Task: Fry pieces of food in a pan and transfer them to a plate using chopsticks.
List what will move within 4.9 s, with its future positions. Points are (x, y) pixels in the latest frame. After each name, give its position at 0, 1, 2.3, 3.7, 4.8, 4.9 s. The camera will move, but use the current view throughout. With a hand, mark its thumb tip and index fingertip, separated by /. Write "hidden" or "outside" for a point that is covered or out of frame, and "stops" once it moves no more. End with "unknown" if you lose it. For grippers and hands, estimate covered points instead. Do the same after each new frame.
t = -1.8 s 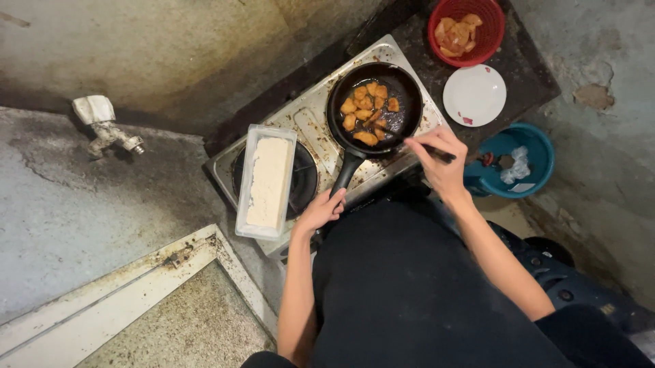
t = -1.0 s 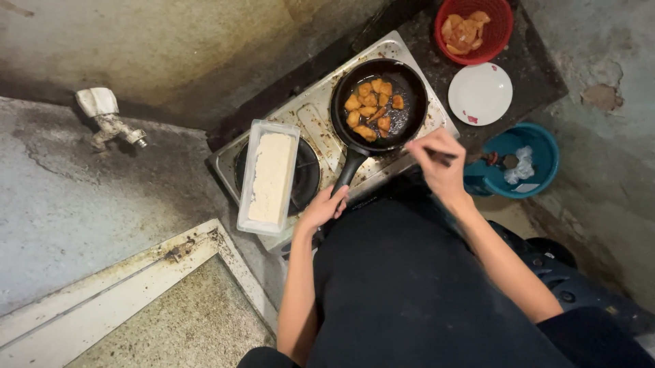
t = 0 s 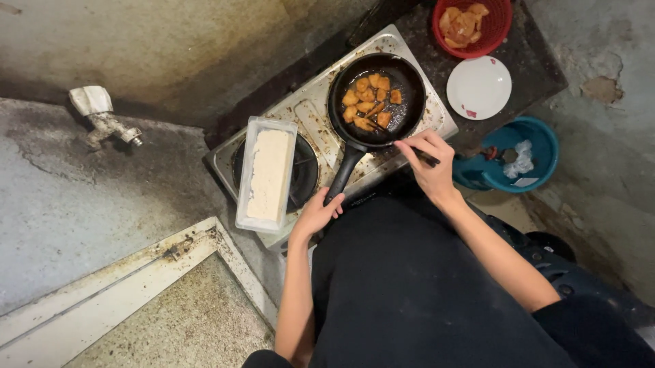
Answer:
pair of black chopsticks: (401, 143) (409, 115) (436, 139) (366, 206) (498, 122) (463, 108)
left hand: (343, 196)/(339, 199) (343, 196)/(339, 200) (348, 176)/(352, 185) (371, 202)/(377, 200) (445, 180)/(453, 171) (395, 183)/(394, 174)
right hand: (402, 143)/(404, 141) (404, 115)/(403, 116) (444, 151)/(442, 155) (434, 198)/(434, 208) (507, 114)/(497, 118) (476, 101)/(474, 104)

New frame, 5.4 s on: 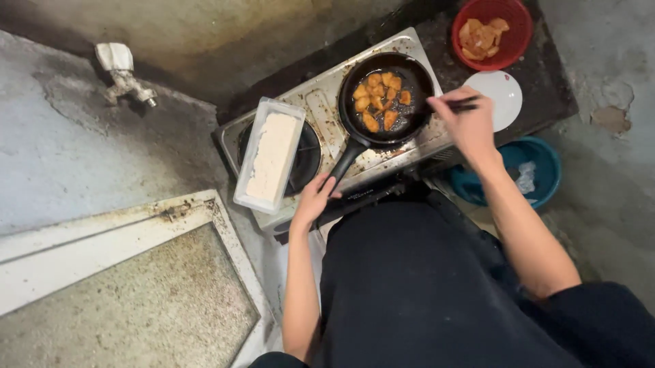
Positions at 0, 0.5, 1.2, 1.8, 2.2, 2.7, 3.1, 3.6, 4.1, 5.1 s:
pair of black chopsticks: (438, 106) (440, 107) (431, 117) (540, 133) (517, 122) (509, 120) (436, 134) (423, 129) (407, 139) (405, 132)
small square fried piece: (405, 97) (399, 102) (384, 112) (491, 99) (479, 107) stops
triangular fried piece: (390, 120) (390, 120) (390, 120) (390, 120) (390, 120) (390, 120) (390, 120) (365, 124) (364, 117) (363, 111)
right hand: (430, 103)/(440, 105) (438, 98)/(440, 103) (425, 107)/(427, 112) (552, 124)/(542, 129) (528, 112)/(522, 117) (521, 114)/(513, 118) (433, 121)/(431, 127) (422, 114)/(418, 122) (402, 134)/(406, 135) (399, 126)/(402, 127)

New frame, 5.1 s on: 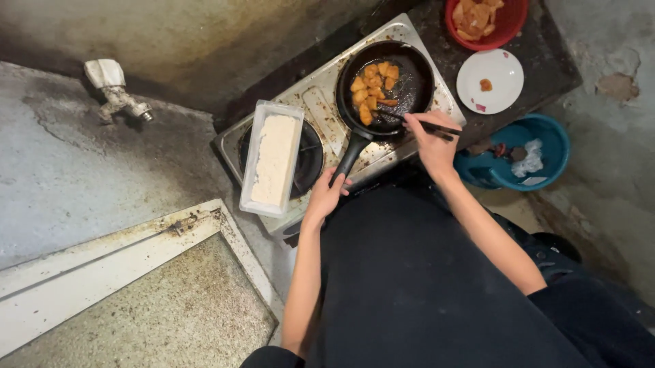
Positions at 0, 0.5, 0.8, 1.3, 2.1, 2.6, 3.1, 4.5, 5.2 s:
pair of black chopsticks: (417, 122) (525, 131) (557, 130) (525, 111) (433, 121) (428, 121) (435, 95) (532, 98) (471, 100)
triangular fried piece: (372, 103) (457, 88) (501, 89) (485, 92) stops
thin dark fried strip: (389, 102) (389, 102) (389, 102) (389, 102) (392, 105) (390, 109) (397, 109) (500, 86) (497, 93)
right hand: (410, 116)/(413, 117) (539, 125)/(530, 126) (565, 122)/(557, 125) (528, 102)/(528, 107) (419, 122)/(425, 117) (418, 125)/(422, 118) (424, 92)/(435, 92) (524, 89)/(529, 95) (456, 90)/(457, 93)

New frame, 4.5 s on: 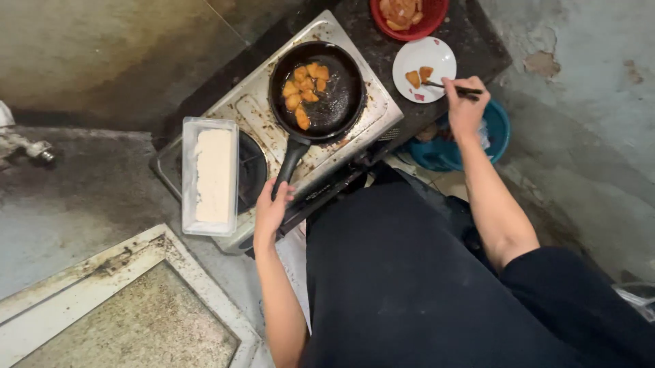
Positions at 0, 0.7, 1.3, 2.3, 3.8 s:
pair of black chopsticks: (453, 89) (386, 100) (336, 107) (477, 104) (338, 96)
thin dark fried strip: (424, 80) (413, 90) stops
golden fried nugget: (309, 96) (309, 96) (309, 100) (427, 83) (424, 83)
right hand: (445, 82)/(451, 87) (370, 92)/(372, 95) (324, 105)/(327, 101) (481, 91)/(477, 96) (323, 94)/(330, 93)

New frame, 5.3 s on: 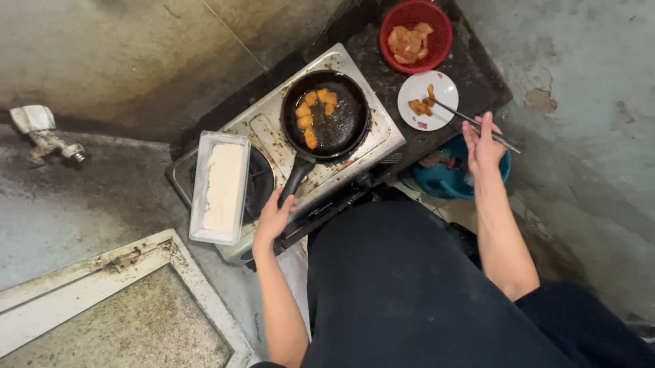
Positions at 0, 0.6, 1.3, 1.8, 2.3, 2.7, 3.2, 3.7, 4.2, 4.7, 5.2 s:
pair of black chopsticks: (475, 124) (461, 121) (349, 123) (338, 129) (324, 118) (337, 93) (420, 102) (457, 118) (449, 115) (364, 120) (351, 111)
small golden fried nugget: (330, 108) (330, 108) (330, 108) (330, 108) (330, 108) (317, 102) (374, 82) (424, 102) stops
right hand: (490, 114)/(478, 119) (463, 112)/(461, 118) (336, 117)/(341, 121) (326, 120)/(332, 124) (312, 122)/(316, 116) (317, 98)/(322, 96) (435, 90)/(425, 99) (457, 107)/(457, 112) (442, 112)/(445, 114) (353, 116)/(359, 117) (340, 103)/(346, 105)

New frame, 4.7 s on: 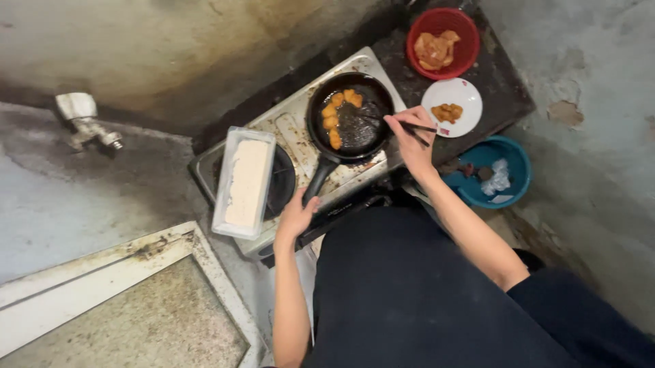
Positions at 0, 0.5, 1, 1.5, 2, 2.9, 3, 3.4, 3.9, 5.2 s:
pair of black chopsticks: (400, 124) (387, 114) (384, 106) (421, 119) (384, 133) (528, 129) (518, 133) (487, 137) (444, 133) (401, 118)
large golden fried chunk: (353, 97) (353, 97) (352, 107) (364, 116) (359, 117) (475, 96) (473, 109) (454, 125) hidden hidden
small fried morsel: hidden hidden (342, 104) (342, 104) (342, 104) (342, 104) (342, 104) (342, 104) (342, 104) (365, 109)
right hand: (390, 119)/(395, 120) (377, 105)/(382, 108) (368, 105)/(374, 103) (414, 106)/(412, 112) (373, 131)/(376, 128) (537, 117)/(524, 121) (529, 121)/(520, 126) (476, 133)/(482, 134) (430, 121)/(426, 125) (388, 112)/(390, 115)

